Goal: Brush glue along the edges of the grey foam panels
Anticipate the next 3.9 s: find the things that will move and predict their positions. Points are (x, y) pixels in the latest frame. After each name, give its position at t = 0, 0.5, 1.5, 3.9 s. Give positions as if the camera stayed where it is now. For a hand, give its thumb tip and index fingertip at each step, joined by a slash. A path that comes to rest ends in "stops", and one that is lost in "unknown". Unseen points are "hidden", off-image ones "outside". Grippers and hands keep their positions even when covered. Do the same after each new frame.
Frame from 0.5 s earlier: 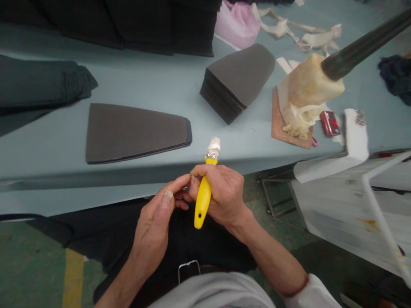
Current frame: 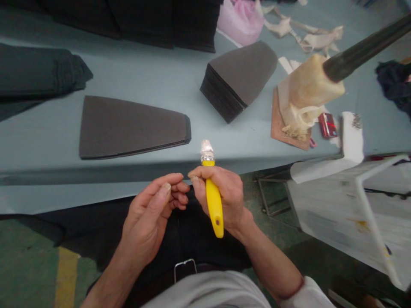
yellow-handled glue brush: (212, 188) (209, 190) (205, 197) (368, 108)
left hand: (174, 185)/(181, 178) (180, 180)/(188, 190) (171, 181)/(166, 203) unknown
right hand: (196, 176)/(189, 179) (189, 181)/(180, 181) (185, 197)/(178, 185) (355, 97)/(338, 106)

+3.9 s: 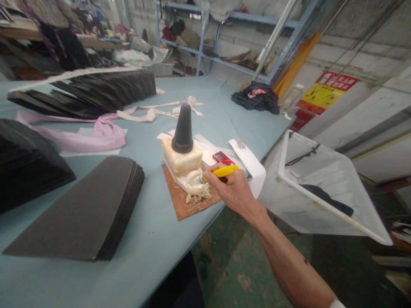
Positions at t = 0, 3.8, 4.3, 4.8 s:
yellow-handled glue brush: (220, 173) hidden (152, 300) (159, 237)

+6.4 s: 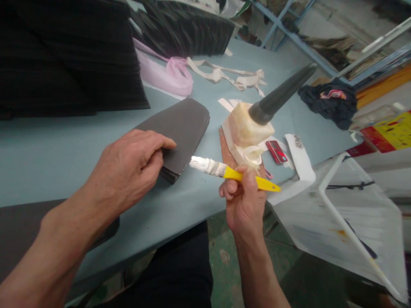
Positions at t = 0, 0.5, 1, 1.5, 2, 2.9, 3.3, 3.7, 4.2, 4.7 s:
yellow-handled glue brush: (234, 175) (237, 181) (232, 182) (229, 183) (231, 178) (231, 177) (235, 181) (229, 182) (230, 179) (232, 164)
right hand: (249, 166)/(237, 172) (240, 176)/(233, 179) (231, 179)/(225, 179) (224, 180)/(221, 180) (228, 173)/(222, 175) (229, 172)/(223, 176) (235, 177)/(230, 180) (224, 179)/(220, 180) (222, 176)/(220, 176) (226, 160)/(223, 161)

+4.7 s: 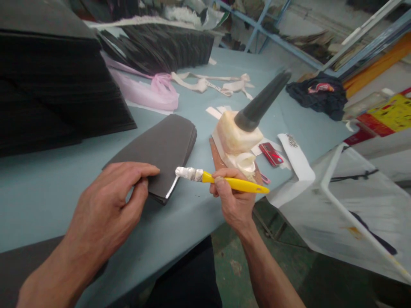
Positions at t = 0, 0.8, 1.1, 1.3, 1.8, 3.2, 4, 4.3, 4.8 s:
yellow-handled glue brush: (222, 181) (222, 152) (221, 140) (220, 131) (222, 121) (126, 146) (131, 145) (140, 136) (155, 123)
left hand: (147, 179)/(159, 173) (145, 180)/(157, 174) (146, 180)/(158, 175) (144, 180)/(156, 175) (147, 180)/(159, 177) (164, 182)/(166, 171) (163, 183)/(164, 178) (160, 182)/(165, 178) (156, 182)/(162, 175)
right hand: (214, 177)/(212, 179) (214, 146)/(211, 150) (213, 134)/(211, 138) (211, 125)/(210, 130) (209, 111)/(209, 120) (109, 146)/(115, 152) (113, 147)/(117, 151) (122, 138)/(127, 143) (136, 120)/(145, 129)

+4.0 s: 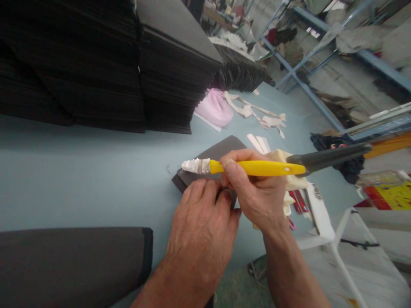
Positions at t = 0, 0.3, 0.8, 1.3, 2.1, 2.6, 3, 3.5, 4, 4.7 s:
yellow-handled glue brush: (243, 168) (247, 160) (252, 149) (259, 140) (285, 135) (255, 159) (245, 163) (248, 182) (308, 199) (311, 228)
left hand: (230, 204)/(230, 198) (230, 203)/(230, 199) (229, 203)/(228, 195) (230, 203)/(230, 193) (230, 203)/(229, 193) (229, 203)/(230, 197) (231, 205)/(230, 198) (231, 206)/(232, 192) (222, 207)/(230, 196) (232, 208)/(224, 189)
right hand: (219, 162)/(220, 166) (225, 154)/(226, 160) (236, 140)/(234, 148) (248, 132)/(244, 138) (276, 123)/(271, 132) (236, 149)/(235, 158) (224, 153)/(226, 162) (229, 169)/(228, 181) (316, 189)/(292, 193) (309, 215)/(294, 223)

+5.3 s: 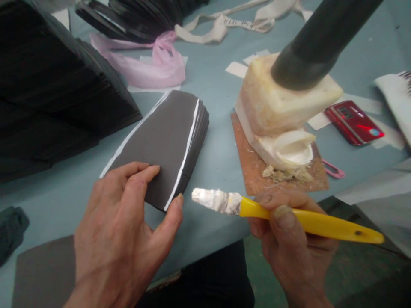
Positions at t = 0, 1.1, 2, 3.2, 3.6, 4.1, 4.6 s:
yellow-handled glue brush: (283, 217) (289, 224) (220, 208) (188, 169) hidden hidden hidden
tapered grey foam panel: (161, 144) (153, 138) (152, 141) outside outside hidden outside
left hand: (170, 194)/(156, 170) (147, 194)/(151, 170) (142, 194)/(152, 188) unknown
right hand: (270, 201)/(263, 210) (276, 207)/(268, 216) (194, 209)/(175, 205) (159, 180)/(170, 180) unknown

